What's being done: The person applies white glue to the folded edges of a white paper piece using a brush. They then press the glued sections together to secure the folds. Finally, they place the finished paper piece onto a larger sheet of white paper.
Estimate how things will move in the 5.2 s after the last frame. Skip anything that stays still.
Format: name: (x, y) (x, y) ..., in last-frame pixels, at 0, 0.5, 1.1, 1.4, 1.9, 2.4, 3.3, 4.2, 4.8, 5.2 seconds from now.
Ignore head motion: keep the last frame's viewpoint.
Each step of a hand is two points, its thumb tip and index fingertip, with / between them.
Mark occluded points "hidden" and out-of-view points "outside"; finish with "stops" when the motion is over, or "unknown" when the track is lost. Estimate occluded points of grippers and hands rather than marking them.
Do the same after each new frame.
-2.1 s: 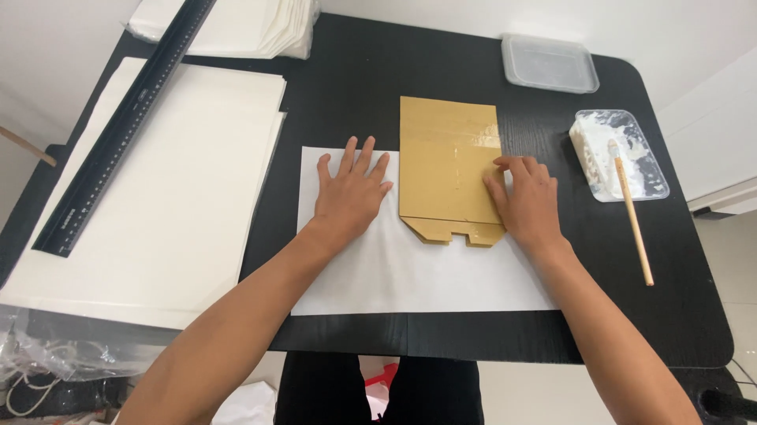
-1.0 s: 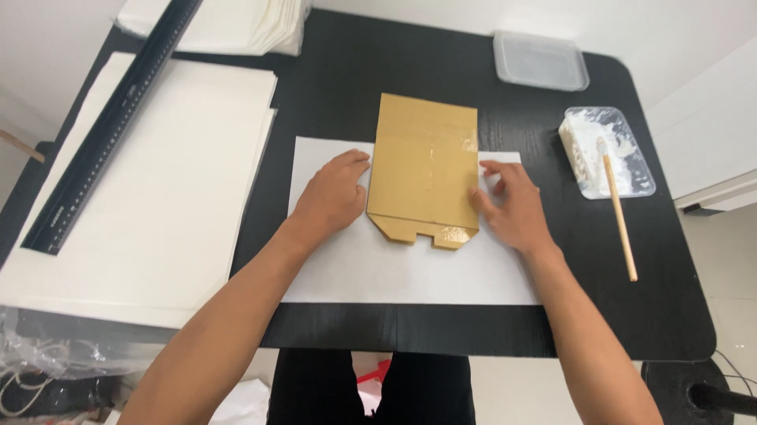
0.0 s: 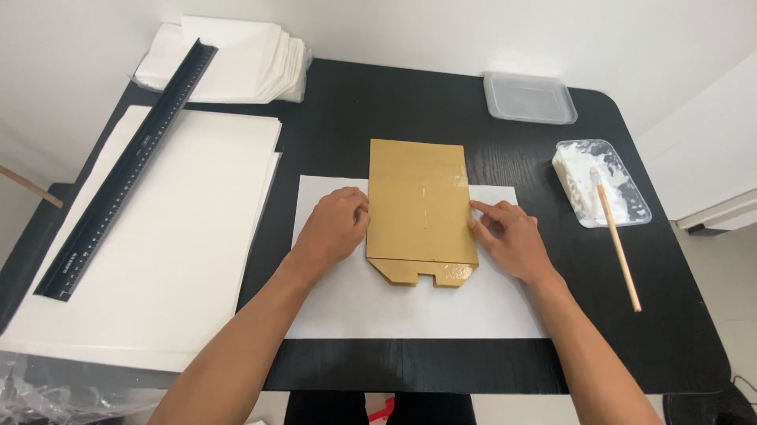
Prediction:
left hand: (363, 212)/(369, 215) (363, 213)/(365, 204) (359, 222)/(365, 213) (351, 217)/(362, 214) (347, 220)/(358, 211) (353, 224)/(362, 211) (356, 228)/(358, 207) stops

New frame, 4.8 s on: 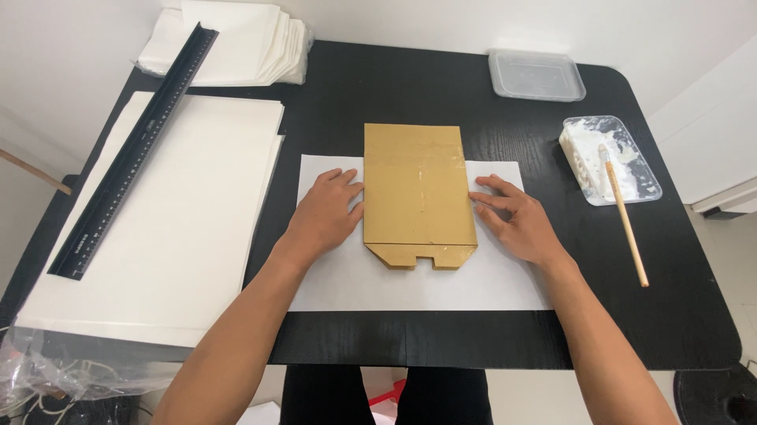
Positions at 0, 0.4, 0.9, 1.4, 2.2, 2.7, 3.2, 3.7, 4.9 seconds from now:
left hand: (364, 203)/(363, 186) (364, 204)/(362, 186) (363, 204)/(362, 186) (362, 204)/(362, 187) (363, 204)/(363, 188) (363, 203)/(361, 188) (349, 197)/(317, 170) stops

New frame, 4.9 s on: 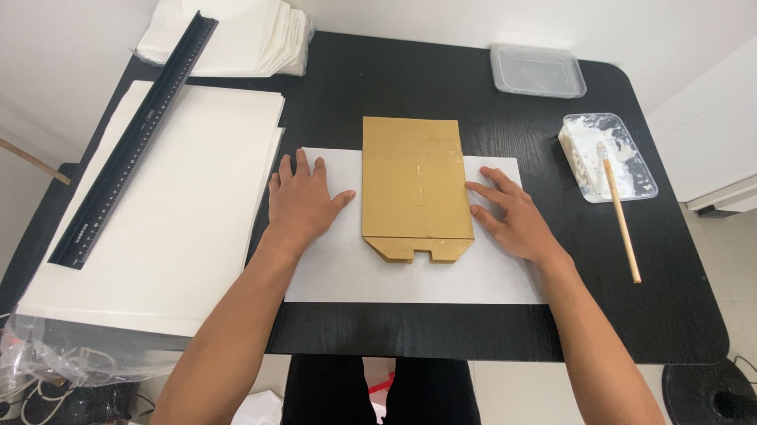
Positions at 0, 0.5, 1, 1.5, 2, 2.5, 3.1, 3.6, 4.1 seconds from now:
white paper sheet: (412, 240) (415, 241) (416, 241) (447, 251) (448, 247) (447, 248) (445, 246) (443, 240) (443, 239)
left hand: (349, 191)/(318, 164) (350, 193)/(330, 158) (337, 178)/(324, 172) (413, 173)/(393, 166) (438, 203)/(417, 199) (410, 194)/(418, 188) (400, 196)/(413, 185) (400, 195)/(406, 180) (379, 200)/(384, 200)

